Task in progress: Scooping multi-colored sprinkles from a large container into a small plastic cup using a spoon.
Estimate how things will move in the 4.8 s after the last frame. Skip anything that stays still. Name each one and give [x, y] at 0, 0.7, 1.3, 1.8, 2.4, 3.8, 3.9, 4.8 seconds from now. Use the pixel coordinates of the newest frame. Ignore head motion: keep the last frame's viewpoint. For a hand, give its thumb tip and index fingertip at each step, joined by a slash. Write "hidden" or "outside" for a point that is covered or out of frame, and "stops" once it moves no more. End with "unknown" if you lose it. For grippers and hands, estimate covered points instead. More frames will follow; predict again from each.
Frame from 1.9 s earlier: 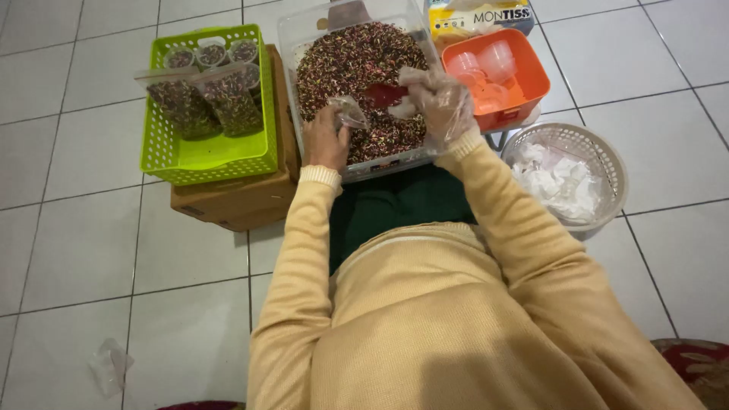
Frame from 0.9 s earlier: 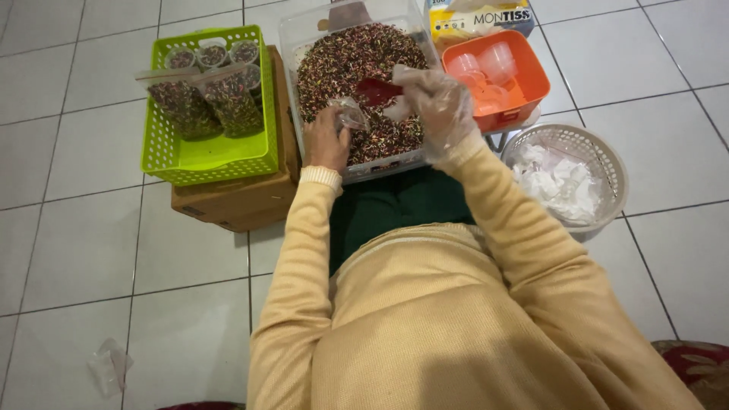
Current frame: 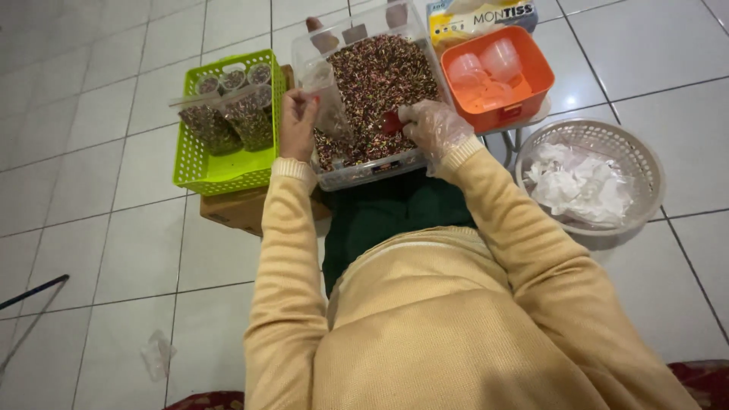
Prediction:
dark red plastic spoon: [393, 121] [380, 113] [377, 103] [336, 36] [323, 53] [344, 71] [326, 59] [322, 85]
small clear plastic pouch: [325, 100] [329, 95] [314, 79] [298, 68] [298, 78] [284, 70] [287, 72] [269, 70]
left hand: [313, 98]/[307, 98] [328, 103]/[317, 91] [307, 83]/[301, 70] [287, 80]/[283, 72] [287, 90]/[282, 83] [272, 81]/[264, 84] [273, 85]/[265, 85] [259, 82]/[250, 79]
right hand: [403, 128]/[397, 117] [404, 129]/[406, 125] [393, 121]/[397, 114] [389, 72]/[344, 23] [321, 48]/[339, 44] [385, 78]/[351, 69] [373, 81]/[348, 70] [363, 83]/[333, 81]

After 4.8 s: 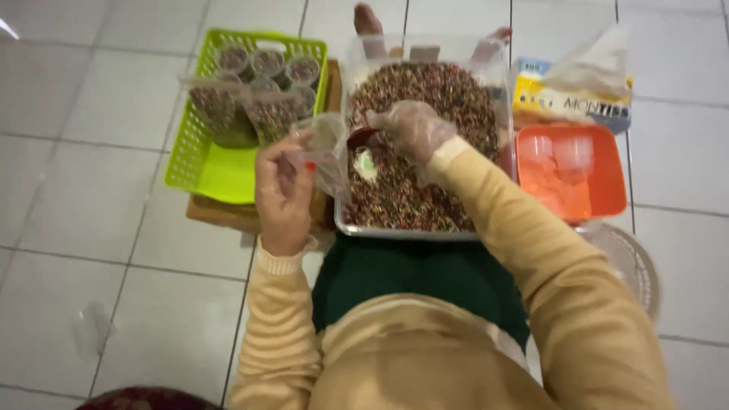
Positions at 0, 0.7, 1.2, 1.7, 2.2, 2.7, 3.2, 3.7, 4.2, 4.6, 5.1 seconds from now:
dark red plastic spoon: [362, 137] [418, 189] [376, 154] [428, 171] [462, 174] [468, 188] [459, 171] [466, 187] [467, 174] [464, 175] [462, 190]
small clear plastic pouch: [323, 150] [336, 151] [355, 144] [378, 151] [396, 161] [396, 164] stops
left hand: [308, 165]/[296, 151] [320, 163]/[310, 149] [340, 153]/[331, 141] [370, 162]/[368, 148] [386, 180]/[384, 162] stops
right hand: [410, 152]/[376, 136] [440, 169]/[439, 175] [374, 147]/[390, 151] [456, 158]/[446, 157] [480, 173]/[481, 174] [488, 197]/[479, 177] [479, 183]/[473, 164] [500, 189]/[503, 175] [506, 185]/[504, 168] [491, 182]/[488, 177] [475, 193]/[476, 181]

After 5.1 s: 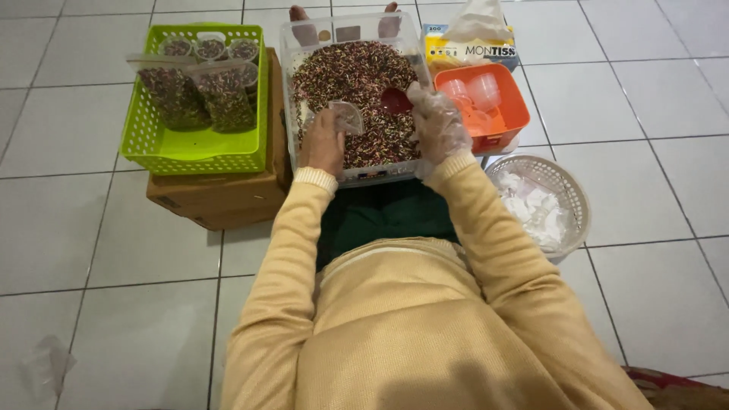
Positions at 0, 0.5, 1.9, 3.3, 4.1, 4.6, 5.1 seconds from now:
dark red plastic spoon: [398, 100] [398, 109] [386, 101] [380, 88] [387, 90] [381, 76] [381, 82]
small clear plastic pouch: [345, 118] [346, 119] [344, 121] [340, 122] [341, 114] [339, 115] [338, 105]
left hand: [342, 134]/[338, 116] [343, 134]/[338, 118] [342, 137]/[335, 120] [338, 139]/[333, 118] [337, 131]/[332, 105] [333, 130]/[327, 106] [327, 118]/[331, 104]
right hand: [408, 100]/[407, 91] [416, 109]/[414, 104] [396, 109]/[389, 91] [403, 93]/[392, 85] [400, 96]/[392, 87] [395, 76]/[390, 73] [400, 82]/[394, 77]

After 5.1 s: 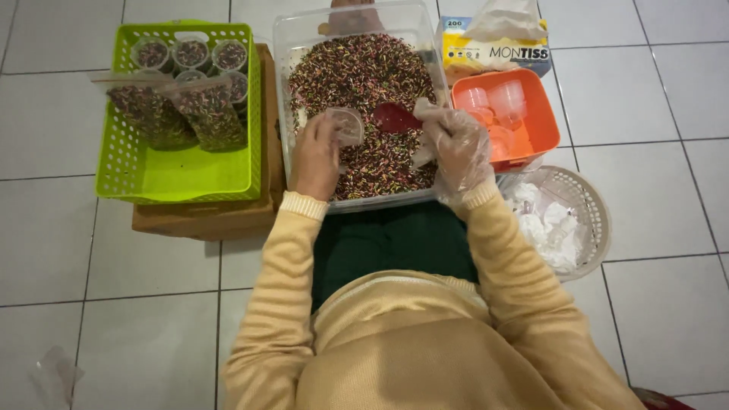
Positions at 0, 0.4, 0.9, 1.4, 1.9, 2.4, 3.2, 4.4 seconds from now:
dark red plastic spoon: [398, 117] [396, 103] [403, 116] [410, 104] [395, 109] [402, 114] [385, 107] [394, 126]
right hand: [421, 119]/[413, 113] [414, 114]/[409, 106] [434, 117]/[424, 112] [431, 116]/[427, 114] [424, 115]/[415, 109] [427, 121]/[415, 118] [412, 122]/[403, 115] [420, 130]/[411, 129]

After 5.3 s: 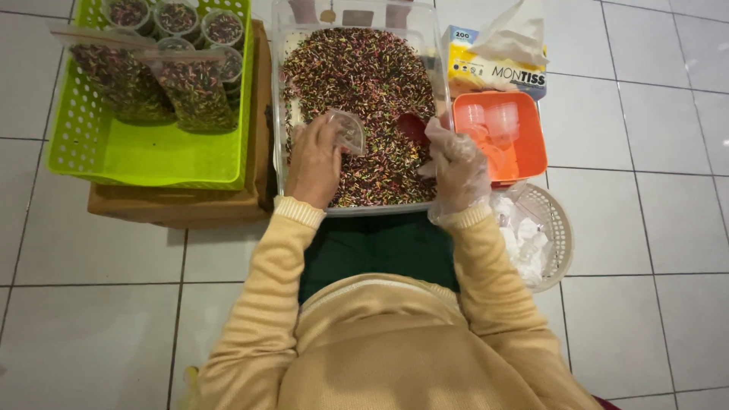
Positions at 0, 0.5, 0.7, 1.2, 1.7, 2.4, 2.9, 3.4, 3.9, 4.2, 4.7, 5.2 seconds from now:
dark red plastic spoon: [413, 128] [397, 119] [390, 117] [414, 134] [411, 111] [380, 118] [409, 128] [389, 115] [407, 128] [390, 116] [406, 131] [398, 118]
right hand: [435, 139]/[428, 136] [429, 138]/[420, 126] [427, 136]/[415, 128] [439, 134]/[427, 130] [433, 126]/[424, 119] [422, 133]/[407, 125] [425, 133]/[416, 130] [426, 130]/[415, 126] [426, 134]/[418, 125] [422, 133]/[411, 124] [432, 142]/[421, 131] [425, 136]/[416, 126]

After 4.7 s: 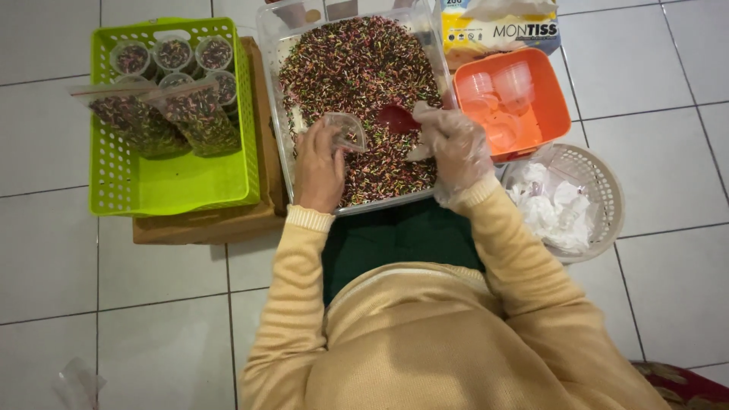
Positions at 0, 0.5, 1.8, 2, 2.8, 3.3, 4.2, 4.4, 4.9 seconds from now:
dark red plastic spoon: [399, 118] [382, 109] [405, 122] [401, 112] [399, 110] [384, 97] [395, 116] stops
right hand: [427, 125]/[414, 116] [414, 122]/[401, 114] [430, 124]/[417, 115] [437, 113]/[423, 102] [430, 113]/[418, 105] [422, 116]/[404, 99] [422, 128]/[413, 115] [421, 129]/[414, 116] [415, 131]/[410, 120]

